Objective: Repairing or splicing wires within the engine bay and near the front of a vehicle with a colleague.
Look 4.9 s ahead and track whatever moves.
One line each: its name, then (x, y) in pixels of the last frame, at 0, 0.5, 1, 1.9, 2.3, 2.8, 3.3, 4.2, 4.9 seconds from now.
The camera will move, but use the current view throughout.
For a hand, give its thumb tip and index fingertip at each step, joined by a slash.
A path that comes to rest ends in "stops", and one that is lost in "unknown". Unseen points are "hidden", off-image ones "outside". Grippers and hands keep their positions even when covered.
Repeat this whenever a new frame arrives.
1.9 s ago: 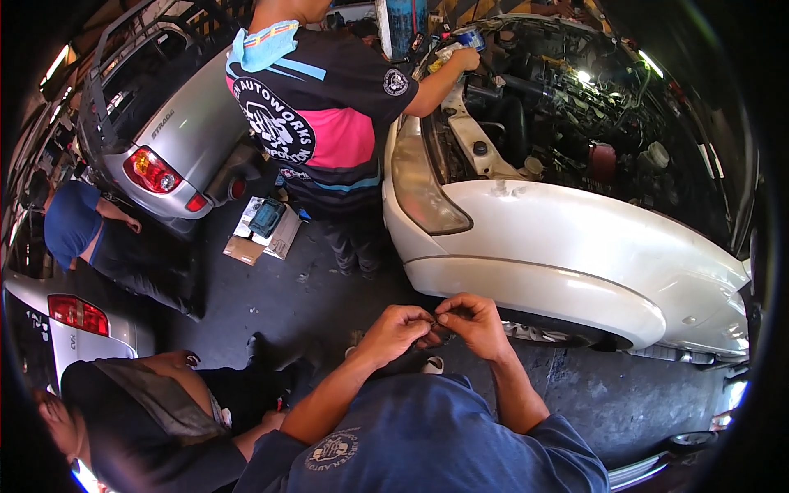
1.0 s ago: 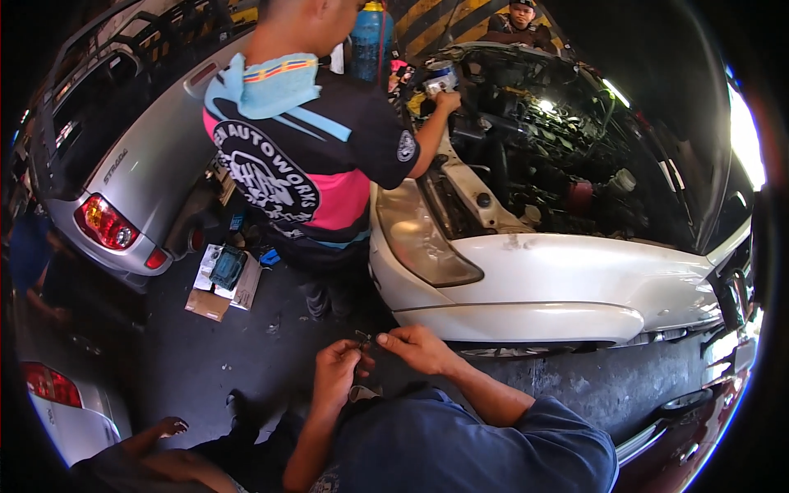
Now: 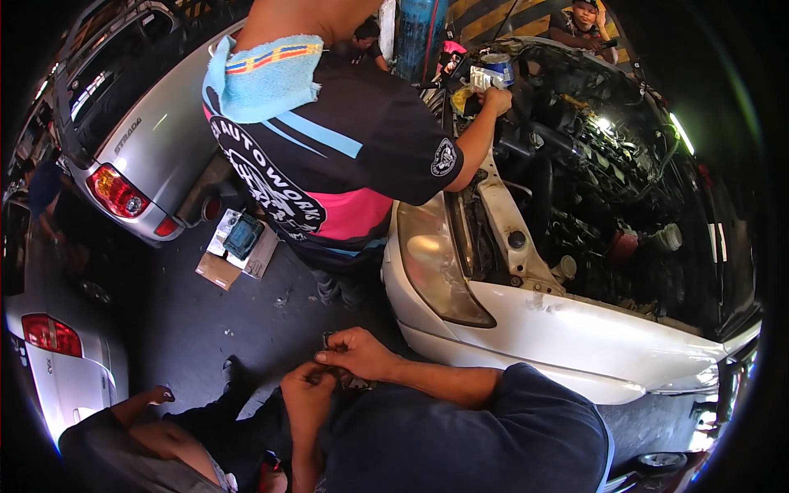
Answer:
left hand: (325, 373)/(330, 371) (336, 367)/(338, 371) (321, 368)/(328, 368) (324, 365)/(328, 369) (307, 365)/(319, 370) (312, 362)/(327, 365) (306, 365)/(315, 362) (313, 371)/(324, 369) (315, 372)/(326, 370)
right hand: (319, 357)/(333, 365) (337, 357)/(338, 358) (327, 351)/(326, 353) (323, 362)/(323, 363) (321, 349)/(319, 353) (317, 346)/(316, 347) (316, 347)/(314, 349) (320, 350)/(317, 353) (325, 341)/(324, 345)

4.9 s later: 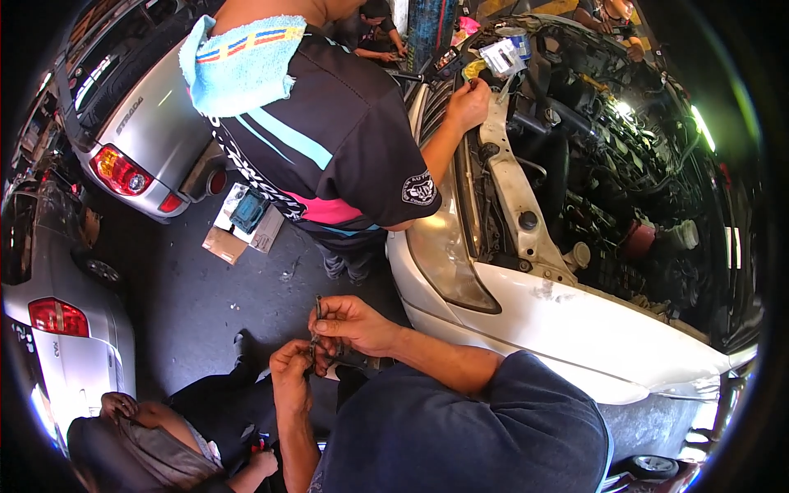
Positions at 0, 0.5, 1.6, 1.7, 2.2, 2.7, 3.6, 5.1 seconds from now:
left hand: (307, 355)/(319, 353) (308, 350)/(321, 349) (312, 347)/(322, 341) (310, 347)/(320, 343) (315, 345)/(326, 341) (306, 344)/(323, 339) (311, 343)/(324, 341) (322, 346)/(330, 348)
right hand: (317, 325)/(315, 329) (315, 327)/(314, 330) (325, 310)/(320, 315) (324, 311)/(319, 316) (321, 314)/(317, 317) (325, 314)/(321, 319) (333, 299)/(322, 302) (322, 340)/(323, 331)

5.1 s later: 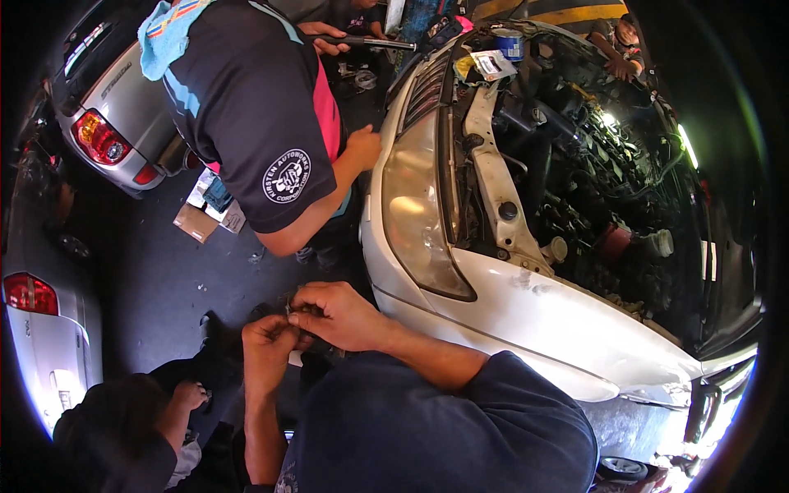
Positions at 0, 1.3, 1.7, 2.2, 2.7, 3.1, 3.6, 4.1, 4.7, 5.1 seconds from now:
short black wire harness piece: (291, 316) (286, 308) (288, 310) (288, 314) (310, 314) (314, 308) (297, 328) (304, 313) (294, 315) (294, 315)
left hand: (294, 326)/(303, 328) (280, 313)/(291, 316) (280, 314)/(291, 318) (283, 314)/(289, 316) (284, 312)/(289, 301) (309, 331)/(320, 317) (286, 335)/(304, 325) (300, 339)/(306, 333) (292, 329)/(293, 325) (295, 325)/(302, 323)
right hand: (296, 318)/(296, 309) (299, 317)/(300, 320) (300, 314)/(302, 319) (298, 322)/(300, 321) (300, 302)/(294, 301) (308, 264)/(307, 260) (298, 301)/(292, 298) (308, 276)/(302, 278) (301, 312)/(298, 312) (302, 316)/(300, 313)

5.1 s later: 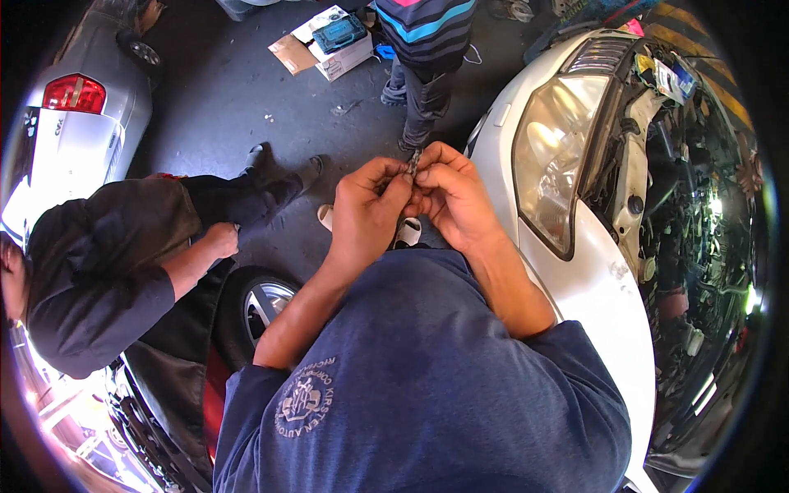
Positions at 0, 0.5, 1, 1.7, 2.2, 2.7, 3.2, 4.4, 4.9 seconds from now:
short black wire harness piece: (412, 166) (424, 167) (444, 144) (445, 148) (448, 154) (457, 155) (462, 168) (444, 161) (443, 168)
left hand: (407, 178)/(414, 180) (403, 182)/(414, 189) (410, 168)/(407, 145) (422, 160)/(428, 160) (430, 159)/(438, 156) (438, 154)/(437, 142) (441, 164)/(440, 159) (439, 162)/(445, 159) (429, 155)/(439, 163)
right hand: (422, 172)/(421, 168) (443, 152)/(431, 157) (454, 147)/(454, 144) (452, 164)/(440, 154) (458, 174)/(454, 155) (461, 166)/(460, 164) (462, 176)/(463, 172) (450, 177)/(443, 174) (448, 184)/(445, 183)

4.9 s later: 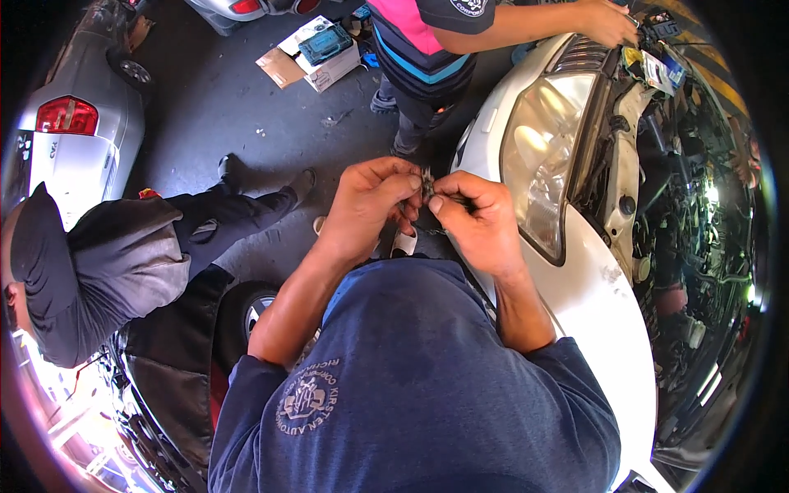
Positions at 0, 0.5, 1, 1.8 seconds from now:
left hand: (412, 176)/(422, 183) (408, 181)/(417, 181) (404, 201)/(413, 206) (412, 188)/(427, 197)
right hand: (432, 202)/(429, 202) (416, 199)/(404, 204) (421, 175)/(418, 179) (427, 170)/(428, 167)

